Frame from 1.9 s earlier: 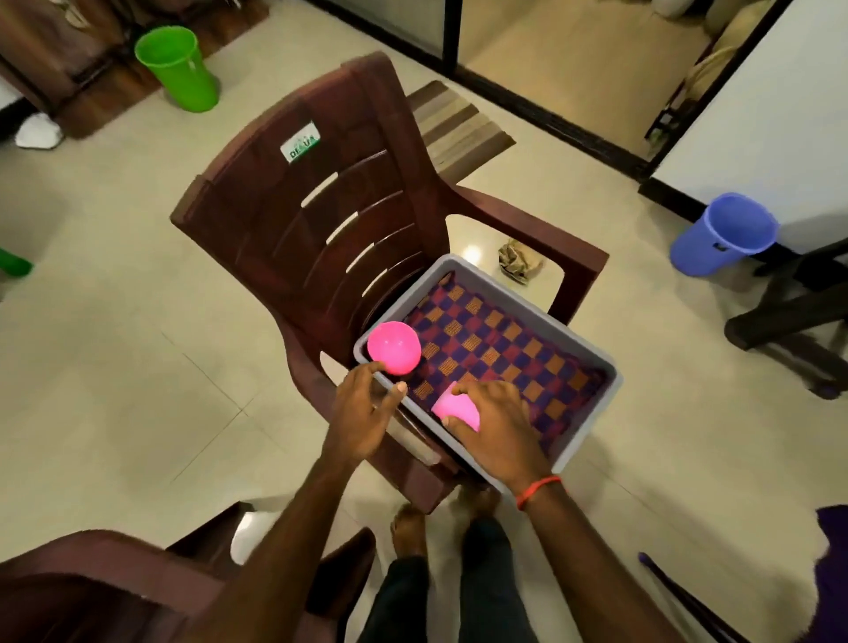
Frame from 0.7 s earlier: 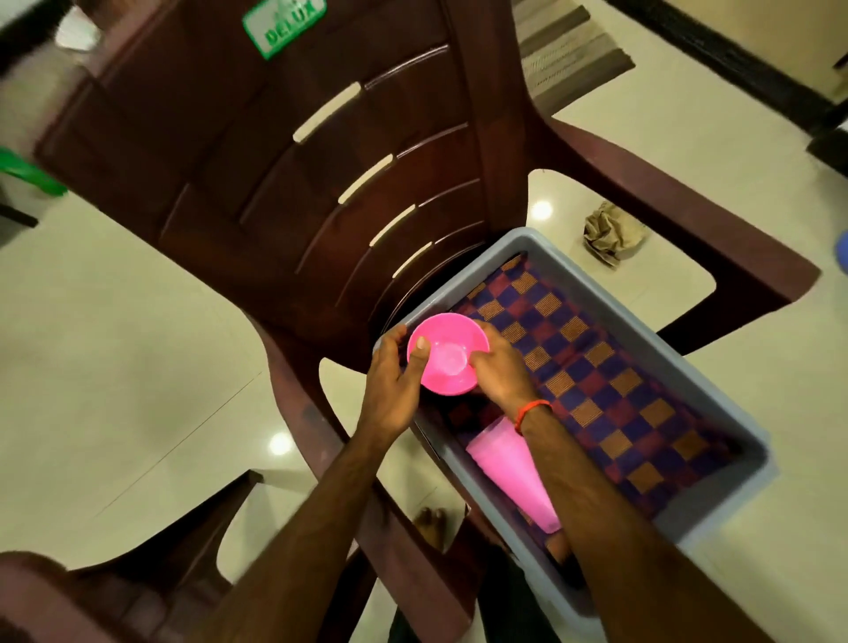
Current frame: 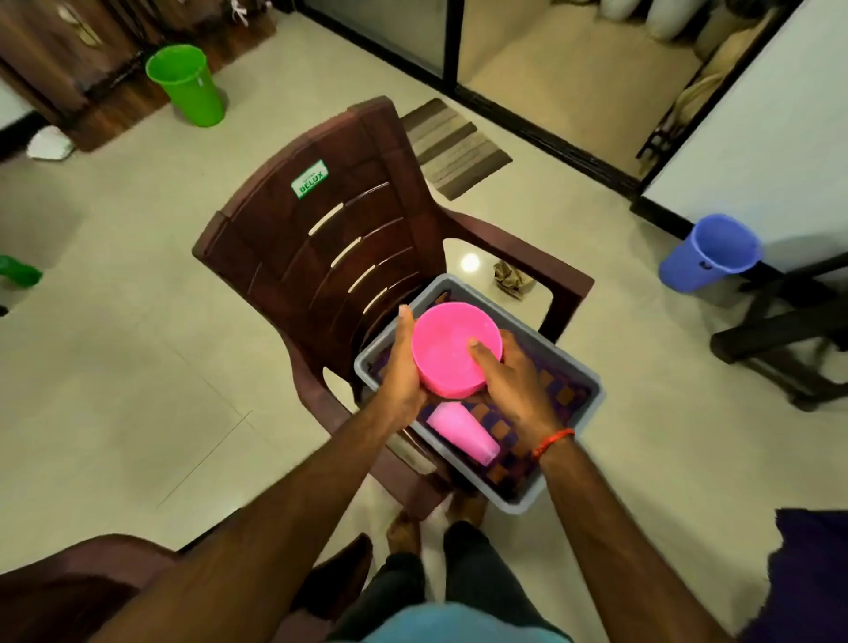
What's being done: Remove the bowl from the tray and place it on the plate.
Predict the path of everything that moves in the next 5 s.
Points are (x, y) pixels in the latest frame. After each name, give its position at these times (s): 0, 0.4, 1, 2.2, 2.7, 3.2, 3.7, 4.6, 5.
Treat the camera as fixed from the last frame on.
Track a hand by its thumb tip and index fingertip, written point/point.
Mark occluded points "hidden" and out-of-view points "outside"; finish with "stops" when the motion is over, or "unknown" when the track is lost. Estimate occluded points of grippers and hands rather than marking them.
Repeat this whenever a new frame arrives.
pink plastic bowl: (456, 347) (514, 388) (706, 507) outside outside outside outside outside outside
left hand: (406, 313)/(454, 329) (475, 334)/(507, 350) (673, 429)/(675, 454) outside outside outside outside outside outside
right hand: (470, 340)/(477, 331) (495, 426)/(561, 339) (671, 561)/(789, 475) outside outside outside outside outside outside

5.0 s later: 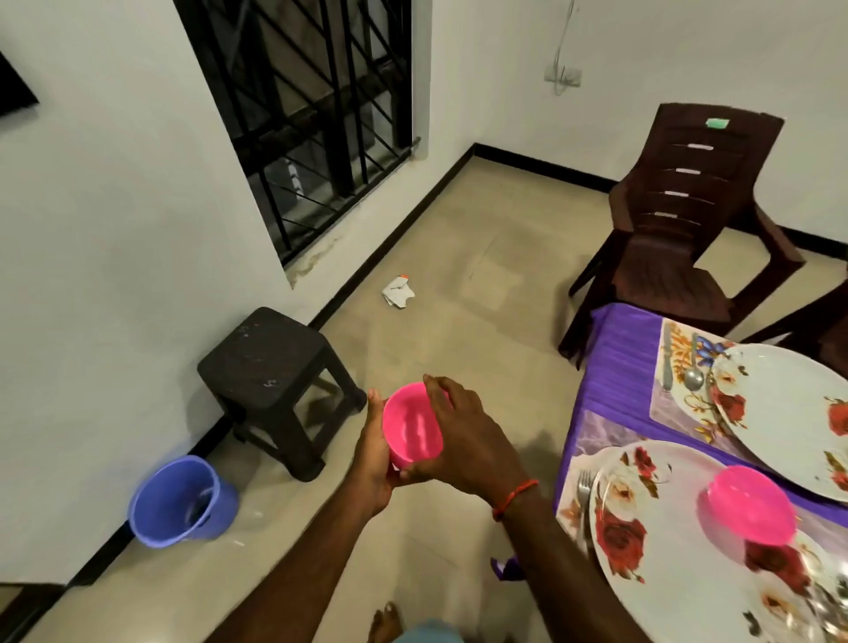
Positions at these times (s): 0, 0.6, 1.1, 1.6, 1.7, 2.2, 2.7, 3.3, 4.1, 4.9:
pink plastic bowl: (413, 424) (371, 371) (399, 286) (439, 240) (449, 216) (487, 172) (531, 161) (622, 147) (709, 187) (801, 287)
pink plastic bowl: hidden hidden hidden hidden hidden (465, 195) (510, 182) (588, 164) (686, 188) (782, 255)
left hand: (380, 390)/(409, 406) (345, 343)/(373, 357) (374, 264)/(398, 279) (425, 232)/(436, 239) (435, 218)/(446, 227) (466, 176)/(475, 184) (517, 164)/(523, 173) (589, 136)/(599, 161) (696, 161)/(696, 190) (823, 221)/(798, 263)
right hand: (398, 478)/(426, 374) (352, 409)/(378, 322) (384, 305)/(403, 241) (427, 247)/(450, 197) (437, 235)/(461, 185) (466, 187)/(503, 151) (512, 173)/(550, 141) (595, 153)/(648, 133) (683, 172)/(741, 187) (773, 265)/(840, 288)

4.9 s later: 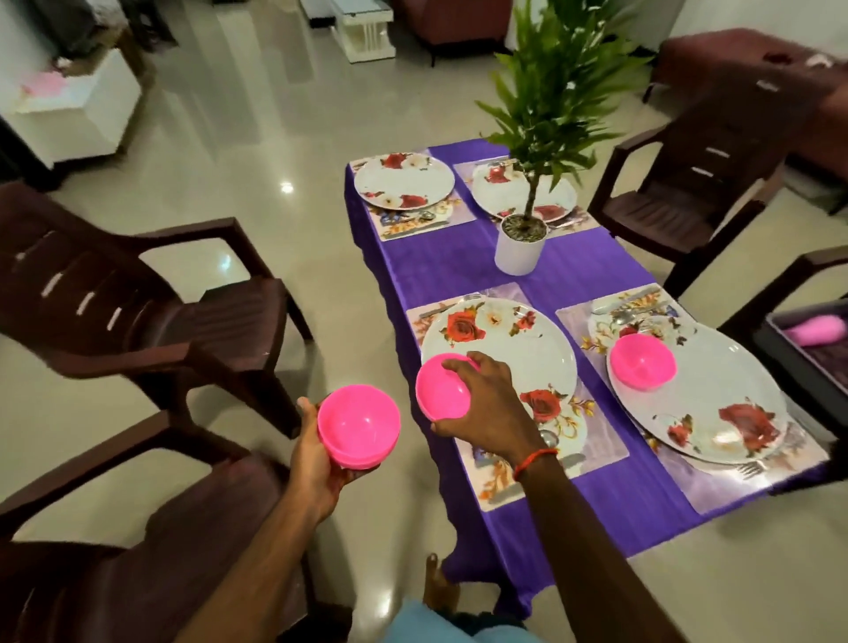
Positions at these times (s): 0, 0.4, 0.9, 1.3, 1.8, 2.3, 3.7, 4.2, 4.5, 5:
pink plastic bowl: (447, 387) (500, 374) (538, 367) (552, 364) (560, 368) (560, 368) hidden hidden hidden hidden
pink plastic bowl: (359, 423) (395, 375) (405, 369) (413, 370) (404, 359) (348, 301) (332, 161) (356, 155) (370, 156) (396, 166)
pink plastic bowl: hidden hidden hidden hidden hidden hidden (302, 182) (310, 153) (314, 139) (334, 127)
left hand: (303, 397)/(345, 404) (358, 341)/(388, 356) (376, 333)/(402, 348) (383, 333)/(411, 346) (374, 323)/(400, 335) (317, 272)/(346, 284) (281, 158)/(296, 164) (293, 134)/(306, 139) (303, 118)/(315, 124) (325, 106)/(337, 113)
right hand: (430, 424)/(447, 355) (477, 398)/(504, 354) (513, 383)/(558, 348) (524, 377)/(570, 346) (474, 341)/(501, 311) (334, 321)/(350, 266) (318, 176)/(332, 135) (342, 163)/(359, 129) (346, 157)/(379, 133) (370, 163)/(407, 146)

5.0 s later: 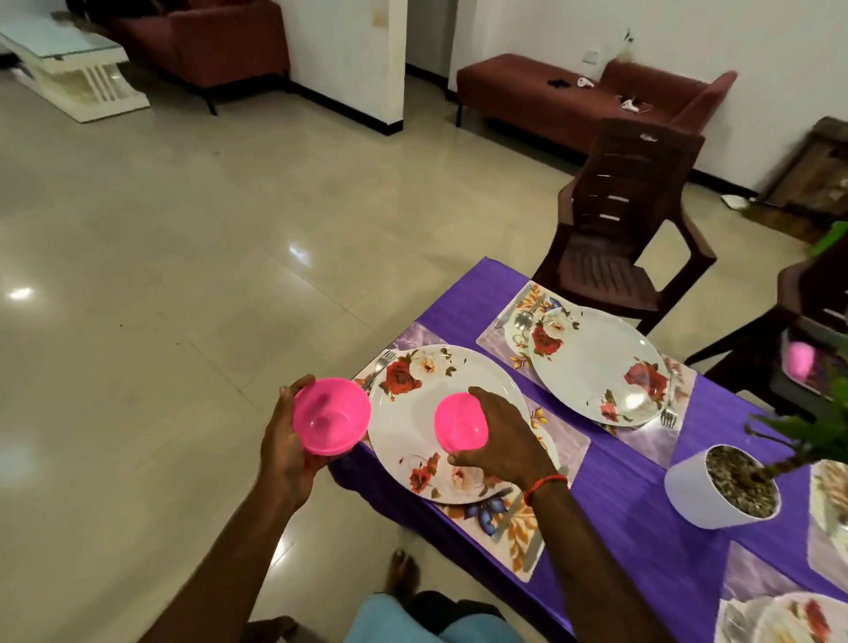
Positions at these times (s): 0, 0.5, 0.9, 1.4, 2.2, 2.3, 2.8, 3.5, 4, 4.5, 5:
pink plastic bowl: (461, 423) (487, 395) (498, 388) stops
pink plastic bowl: (331, 415) (347, 347) (358, 333) (344, 300) (250, 247) (257, 237) (317, 179) (379, 130) (422, 123) (491, 121) (546, 142)
left hand: (296, 386)/(317, 380) (318, 318)/(337, 320) (332, 305)/(350, 309) (334, 274)/(355, 286) (247, 225)/(278, 245) (254, 216)/(285, 239) (313, 160)/(336, 187) (380, 123)/(390, 145) (426, 122)/(432, 142) (495, 123)/(498, 137) (552, 151)/(553, 162)
right hand: (445, 462)/(471, 388) (467, 419)/(498, 371) (472, 413)/(511, 358) (360, 319)/(395, 276) (239, 280)/(265, 227) (247, 270)/(270, 218) (305, 204)/(332, 166) (365, 151)/(397, 129) (407, 144)/(444, 124) (476, 140)/(512, 124) (529, 156)/(569, 150)

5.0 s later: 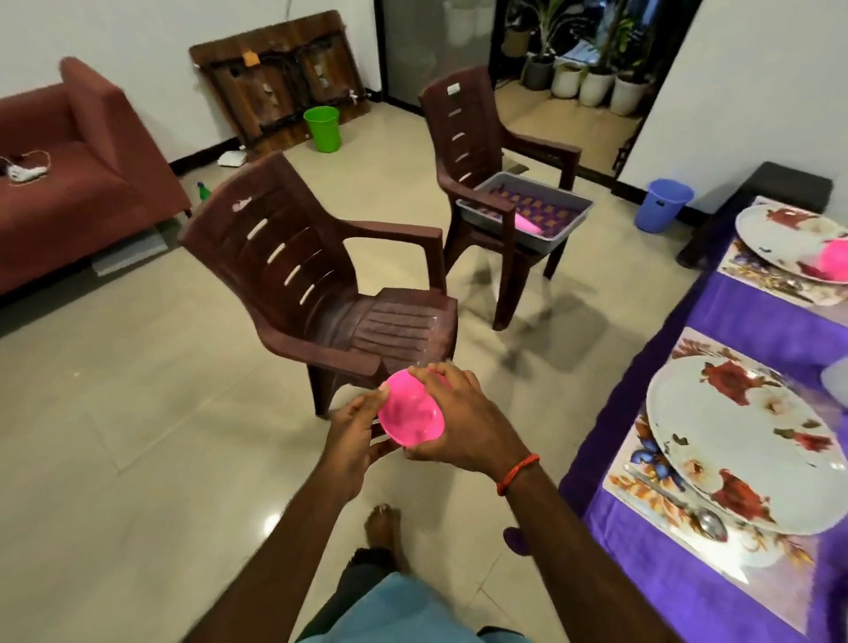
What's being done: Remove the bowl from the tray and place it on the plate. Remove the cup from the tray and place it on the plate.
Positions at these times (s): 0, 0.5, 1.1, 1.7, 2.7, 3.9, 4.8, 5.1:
pink plastic bowl: (411, 407) (467, 301) (588, 298) (697, 317) (810, 460) (847, 488) hidden hidden
left hand: (386, 390)/(395, 391) (445, 297)/(450, 303) (542, 281)/(543, 290) (656, 314)/(660, 325) (720, 346)/(708, 359) (683, 289)/(681, 299) (584, 179)/(584, 179) (560, 169)/(558, 169)
right hand: (401, 447)/(413, 361) (450, 342)/(485, 282) (555, 333)/(606, 293) (650, 337)/(717, 317) (754, 454)/(827, 479) (761, 407)/(802, 411) (607, 206)/(625, 188) (587, 186)/(600, 170)

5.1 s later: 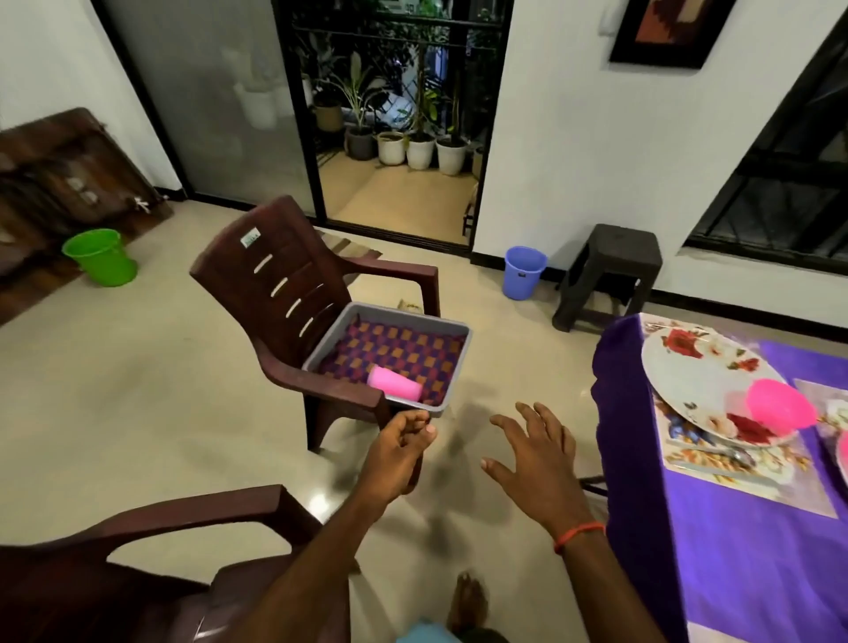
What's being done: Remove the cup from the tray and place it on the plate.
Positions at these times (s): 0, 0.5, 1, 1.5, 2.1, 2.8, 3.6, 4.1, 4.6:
stack of pink plastic cups: (395, 384) (395, 384) (395, 384) (395, 384) (386, 384) (384, 327) (423, 246) (491, 272) (554, 326)
pink plastic cup: hidden hidden hidden hidden hidden hidden hidden (503, 252) (568, 308)
left hand: (432, 429)/(429, 421) (413, 354)/(410, 348) (404, 343)/(399, 341) (388, 338)/(382, 337) (384, 372)/(371, 374) (387, 315)/(360, 316) (441, 243)/(418, 224) (496, 290)/(502, 242) (550, 346)/(575, 300)
right hand: (482, 456)/(491, 415) (444, 359)/(450, 331) (422, 346)/(424, 323) (392, 350)/(397, 334) (391, 391)/(398, 372) (382, 332)/(396, 317) (441, 242)/(446, 214) (485, 247)/(516, 229) (550, 296)/(590, 281)

